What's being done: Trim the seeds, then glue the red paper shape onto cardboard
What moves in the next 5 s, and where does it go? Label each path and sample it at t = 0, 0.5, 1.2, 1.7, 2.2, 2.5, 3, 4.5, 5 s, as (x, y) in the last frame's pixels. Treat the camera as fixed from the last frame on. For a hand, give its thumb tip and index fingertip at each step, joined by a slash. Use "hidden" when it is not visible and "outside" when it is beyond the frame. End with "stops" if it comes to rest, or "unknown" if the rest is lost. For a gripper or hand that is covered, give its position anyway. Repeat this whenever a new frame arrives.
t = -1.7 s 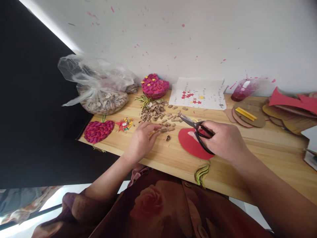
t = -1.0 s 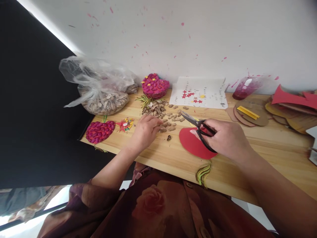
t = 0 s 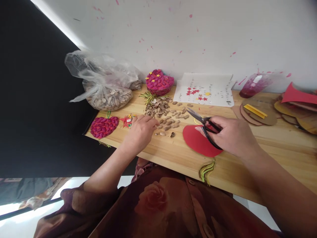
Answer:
black-handled scissors: (204, 121) (205, 120) (206, 119) (222, 112) (228, 107) (224, 108) (223, 108) (222, 110) (221, 110)
dark shell fragment: (172, 135) (172, 135) (159, 124) (151, 116) hidden hidden hidden hidden hidden
left hand: (156, 128)/(159, 128) (167, 133)/(168, 131) (174, 131)/(174, 132) (150, 117)/(152, 117) (142, 118)/(146, 118) (145, 119)/(148, 119) (147, 121)/(148, 121) (152, 121)/(154, 121) (155, 117)/(157, 116)
right hand: (197, 128)/(212, 132) (197, 127)/(213, 131) (199, 126)/(217, 130) (211, 115)/(226, 122) (214, 112)/(223, 118) (213, 114)/(220, 118) (213, 113)/(221, 120) (211, 115)/(220, 120) (211, 114)/(221, 121)

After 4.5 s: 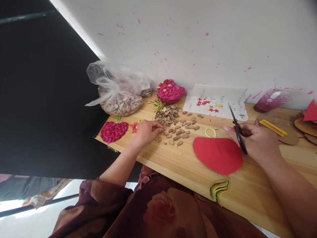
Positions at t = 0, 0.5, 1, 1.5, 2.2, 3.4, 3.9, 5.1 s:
black-handled scissors: (236, 124) (235, 124) (235, 125) (231, 129) (210, 140) (208, 142) (210, 141) (203, 147)
tan seed shell: hidden hidden hidden (172, 119) (198, 134) (197, 135) (193, 137) (188, 141)
left hand: (161, 129)/(163, 129) (164, 126)/(167, 125) (168, 124)/(171, 124) (172, 118)/(171, 117) (197, 137)/(199, 134) (200, 142)/(196, 135) (194, 143)/(192, 139) (190, 149)/(186, 141)
right hand: (224, 129)/(234, 135) (224, 128)/(235, 136) (223, 130)/(234, 136) (220, 133)/(233, 140) (211, 146)/(219, 144) (208, 148)/(220, 151) (210, 147)/(219, 149) (200, 153)/(212, 154)

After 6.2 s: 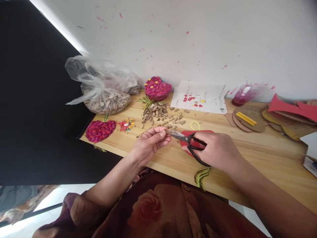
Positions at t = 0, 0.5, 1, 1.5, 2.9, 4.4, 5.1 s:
black-handled scissors: (187, 139) (191, 136) (192, 136) (195, 134) (199, 130) (201, 127) (201, 128)
tan seed shell: (167, 132) (152, 123) hidden hidden hidden hidden hidden
left hand: (167, 133)/(166, 130) (152, 127)/(152, 124) (155, 123)/(158, 124) (153, 122)/(155, 123) (134, 116)/(137, 117) (143, 122)/(146, 122) (139, 123)/(143, 122)
right hand: (184, 145)/(193, 142) (194, 141)/(201, 142) (197, 141)/(200, 142) (194, 140)/(204, 142) (194, 136)/(208, 139) (196, 134)/(208, 137) (196, 135)/(207, 137)

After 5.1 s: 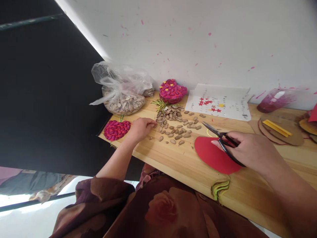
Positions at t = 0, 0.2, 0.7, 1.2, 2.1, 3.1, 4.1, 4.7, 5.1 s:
left hand: (153, 125)/(157, 124) (154, 126)/(156, 124) (164, 126)/(164, 124) (159, 123)/(161, 123) (167, 122)/(167, 122) (167, 123)/(170, 122) (166, 120)/(168, 122) (155, 129)/(161, 130) (191, 156)/(194, 144)

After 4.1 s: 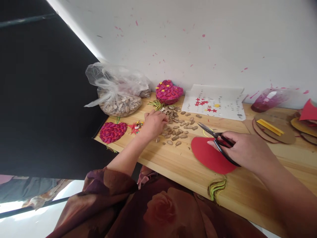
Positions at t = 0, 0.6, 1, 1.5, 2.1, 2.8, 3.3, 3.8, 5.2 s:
left hand: (163, 121)/(165, 123) (152, 131)/(158, 131) (188, 157)/(190, 145) (190, 167)/(191, 151) (146, 153)/(147, 140) (164, 154)/(176, 146) (160, 159)/(172, 152) (144, 130)/(144, 130) (143, 121)/(143, 122)

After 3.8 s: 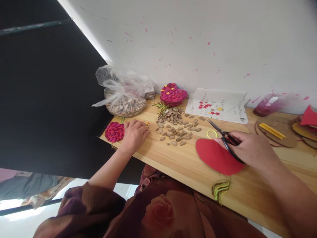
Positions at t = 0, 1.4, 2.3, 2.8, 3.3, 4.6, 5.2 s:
left hand: (149, 130)/(149, 130) (148, 122)/(148, 123) (159, 124)/(161, 124) (163, 122)/(164, 122) (175, 124)/(178, 125) (180, 124)/(182, 125) (180, 121)/(182, 122)

